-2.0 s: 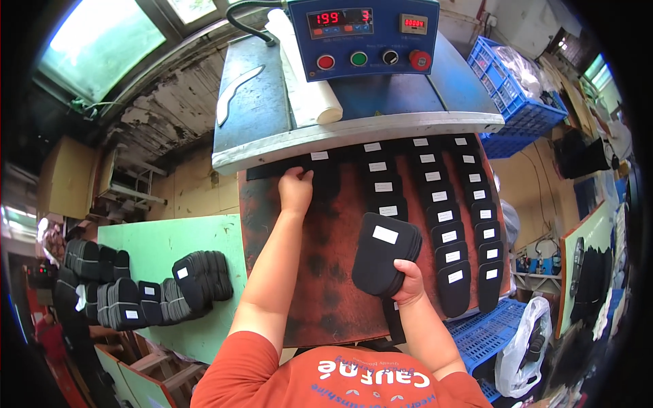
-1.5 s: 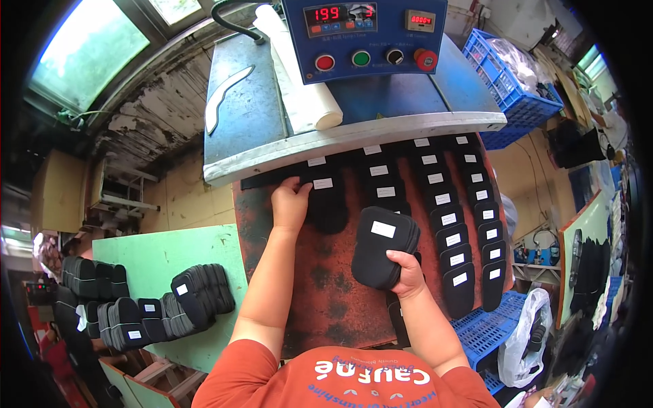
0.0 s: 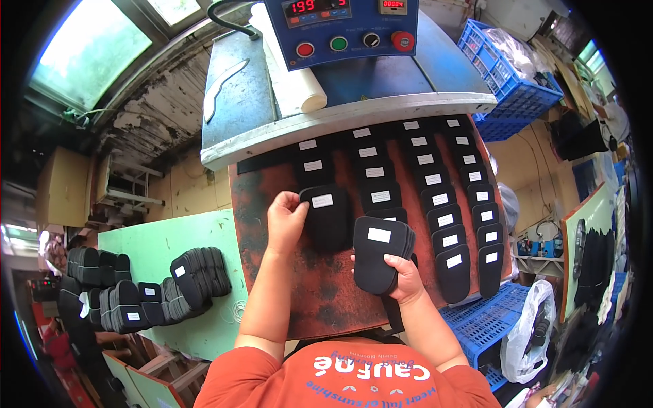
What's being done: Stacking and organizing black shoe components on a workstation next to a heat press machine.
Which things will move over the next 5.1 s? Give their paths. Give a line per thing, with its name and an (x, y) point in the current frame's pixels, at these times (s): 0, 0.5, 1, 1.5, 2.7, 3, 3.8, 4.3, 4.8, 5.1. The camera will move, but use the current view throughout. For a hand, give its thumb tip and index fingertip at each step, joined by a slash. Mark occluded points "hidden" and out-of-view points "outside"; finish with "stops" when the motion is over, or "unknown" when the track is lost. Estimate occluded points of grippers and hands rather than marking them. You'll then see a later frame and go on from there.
stack of black shoe pieces: (383, 255) (384, 263) (369, 264) (375, 269) (360, 306) stops
black labeled shoe piece: (326, 216) (319, 186) stops
black labeled shoe piece: hidden (323, 222) (325, 207) stops
stack of black shoe pieces: hidden hidden hidden hidden hidden hidden (223, 262) (316, 254) (331, 244) (332, 230)
black labeled shoe piece: hidden hidden hidden hidden hidden hidden hidden hidden (263, 173) (256, 160)
left hand: (304, 203)/(300, 201) (302, 206)/(298, 207) (337, 235)/(332, 226) (343, 249)/(336, 239) (336, 286)/(331, 277) (322, 279)/(306, 270) (220, 305)/(195, 277) (271, 260)/(265, 263) (256, 173)/(251, 172) (254, 190)/(256, 198)
right hand: (385, 258)/(368, 239) (388, 268)/(374, 247) (369, 268)/(361, 251) (376, 268)/(367, 254) (380, 305)/(380, 283) (395, 310)/(399, 284) (226, 315)/(234, 266) (306, 272)/(294, 253) (321, 254)/(317, 232) (318, 238)/(315, 219)

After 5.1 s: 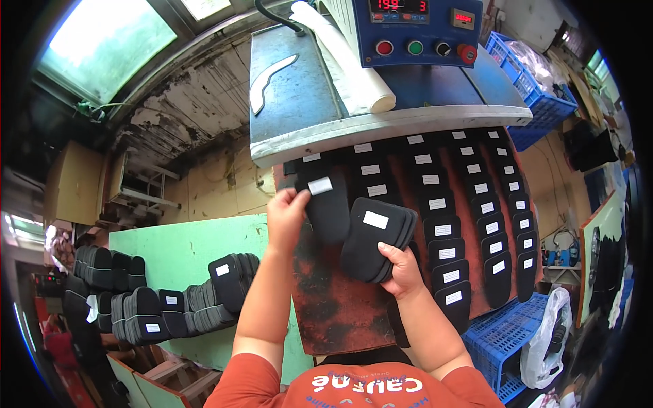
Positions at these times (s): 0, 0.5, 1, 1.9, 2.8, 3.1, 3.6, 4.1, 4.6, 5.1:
stack of black shoe pieces: (377, 240) (375, 241) (379, 250) (381, 283) (351, 334) (328, 326) stops
black labeled shoe piece: (325, 206) (316, 180) stops
black labeled shoe piece: hidden (329, 219) (322, 200) stops
black labeled shoe piece: hidden hidden (339, 240) (323, 223) stops
black labeled shoe piece: hidden hidden hidden (327, 258) (326, 245) stops
black labeled shoe piece: hidden hidden hidden hidden (230, 277) (230, 277) (235, 268) (346, 315) (349, 307) (349, 307)
left hand: (306, 194)/(306, 202) (309, 206)/(305, 201) (320, 229)/(318, 229) (313, 251)/(307, 244) (340, 289)/(335, 283) (326, 287)/(320, 280) (232, 270)/(218, 267) (328, 314)/(325, 310) (310, 307)/(302, 303) (309, 311)/(302, 312)
right hand: (378, 246)/(373, 227) (381, 239)/(367, 226) (368, 249)/(360, 234) (383, 266)/(371, 256) (365, 308)/(358, 292) (374, 326)/(381, 306) (411, 350)/(409, 353) (443, 321)/(438, 318) (444, 320)/(441, 315) (442, 316)/(440, 312)

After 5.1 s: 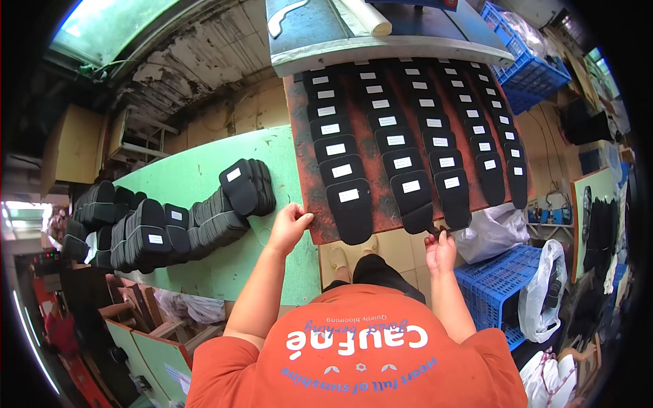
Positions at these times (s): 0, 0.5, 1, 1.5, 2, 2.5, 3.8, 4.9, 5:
red heat press tray: (416, 138) (415, 138) (401, 94) (385, 87) (385, 79) hidden hidden (388, 82) (388, 82)
bundle of black shoe pieces: (147, 235) (147, 235) (147, 235) (147, 235) (151, 252) (285, 248) (288, 191) (265, 206) (267, 203)
left hand: (312, 215)/(305, 216) (308, 218)/(306, 221) (310, 229)/(308, 231) (178, 242)/(159, 254) (156, 251)/(137, 265) (287, 266)/(271, 239) (259, 262)/(252, 259) (271, 233)/(263, 220) (269, 229)/(261, 217)
right hand: (442, 231)/(439, 227) (442, 228)/(439, 224) (429, 152)/(425, 155) (411, 95)/(408, 101) (408, 87)/(405, 91) (308, 265)/(258, 219) (286, 179)/(296, 165) (432, 89)/(410, 85) (427, 89)/(409, 86)

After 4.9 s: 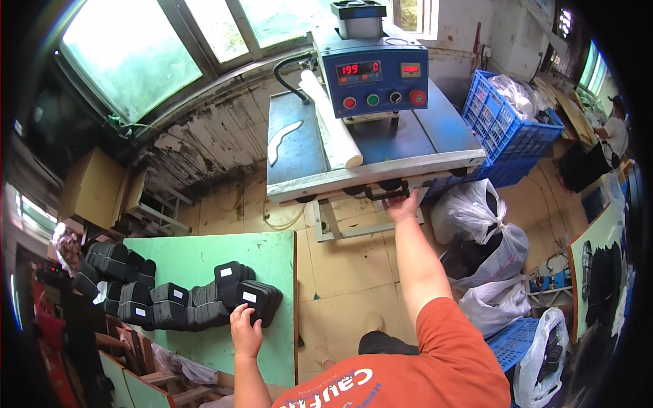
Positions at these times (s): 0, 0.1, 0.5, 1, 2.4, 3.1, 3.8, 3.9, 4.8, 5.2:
red heat press tray: (377, 187) (377, 187) (378, 189) (396, 222) (389, 245) stops
thick stack of black shoe pieces: hidden hidden hidden hidden (418, 298) (426, 291) (423, 320) (424, 309) (351, 265) (371, 282)
left hand: (259, 324)/(252, 313) (258, 320)/(252, 311) (257, 318)/(250, 310) (331, 273)/(329, 264) (405, 270)/(407, 255) (410, 283)/(411, 273) (396, 264)/(404, 261) (411, 298)/(421, 298) (336, 248)/(342, 246) (304, 213)/(297, 207)
right hand: (420, 191)/(399, 187) (415, 191)/(398, 189) (414, 211)/(398, 211) (439, 286)/(419, 281) (436, 332)/(440, 330) (432, 327)/(434, 325) (436, 331)/(437, 337) (432, 324)/(441, 317) (356, 294)/(366, 272) (379, 297)/(400, 259)

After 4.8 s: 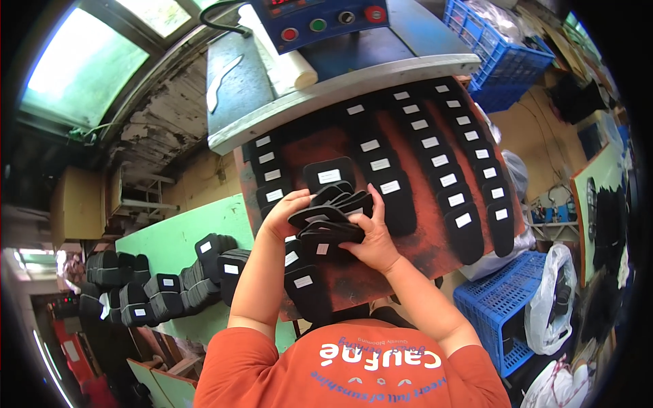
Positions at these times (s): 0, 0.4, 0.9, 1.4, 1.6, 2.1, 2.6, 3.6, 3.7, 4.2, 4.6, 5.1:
thick stack of black shoe pieces: (329, 216) (355, 232) (368, 265) (320, 233) (315, 241) (331, 242) (343, 244) (352, 258) (338, 266) (279, 322) (405, 322) (545, 308)
thin rubber band: hidden hidden hidden hidden hidden hidden hidden (240, 314) (244, 311) (236, 311) (366, 290) hidden
left hand: (308, 199)/(316, 195) (272, 165)/(264, 160) (300, 286)/(311, 264) (248, 232)/(265, 199) (272, 222)/(290, 195) (277, 236)/(297, 204) (337, 245)/(323, 209) (242, 315)/(239, 315) (246, 313)/(242, 313) (252, 308)/(250, 296) (332, 287)/(339, 296) (499, 315)/(511, 310)
right hand: (341, 247)/(347, 221) (365, 251)/(386, 201) (387, 281)/(376, 246) (342, 271)/(342, 204) (345, 273)/(328, 224) (359, 269)/(341, 217) (358, 273)/(335, 224) (360, 278)/(346, 227) (351, 283)/(338, 247) (297, 343)/(269, 320) (413, 337)/(406, 281) (547, 310)/(546, 302)

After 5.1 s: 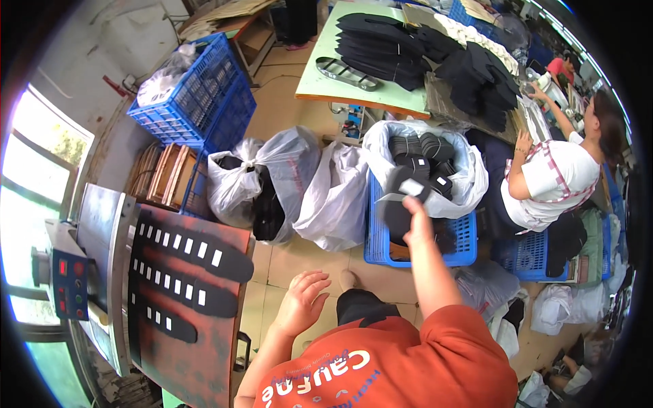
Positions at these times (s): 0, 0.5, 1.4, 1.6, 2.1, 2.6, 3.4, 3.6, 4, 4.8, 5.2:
thick stack of black shoe pieces: hidden hidden (188, 325) (215, 314) (187, 293) (217, 266) (177, 310) (177, 306) (184, 316) stops
left hand: (324, 297)/(325, 284) (217, 294)/(215, 292) (169, 323)/(178, 319) (145, 271)/(140, 278) (172, 297)/(176, 286) (186, 249)/(183, 242) (148, 317)/(163, 299) (147, 316)/(164, 299) (153, 324)/(174, 308) (170, 342)/(165, 321) (170, 339)/(172, 320)
right hand: (404, 200)/(400, 193) (384, 179)/(390, 171) (197, 331)/(190, 312) (228, 321)/(222, 307) (206, 301)/(187, 267) (248, 277)/(232, 251) (211, 308)/(181, 294) (214, 305)/(179, 282) (221, 310)/(179, 285) (216, 309)/(180, 297) (215, 315)/(175, 299)

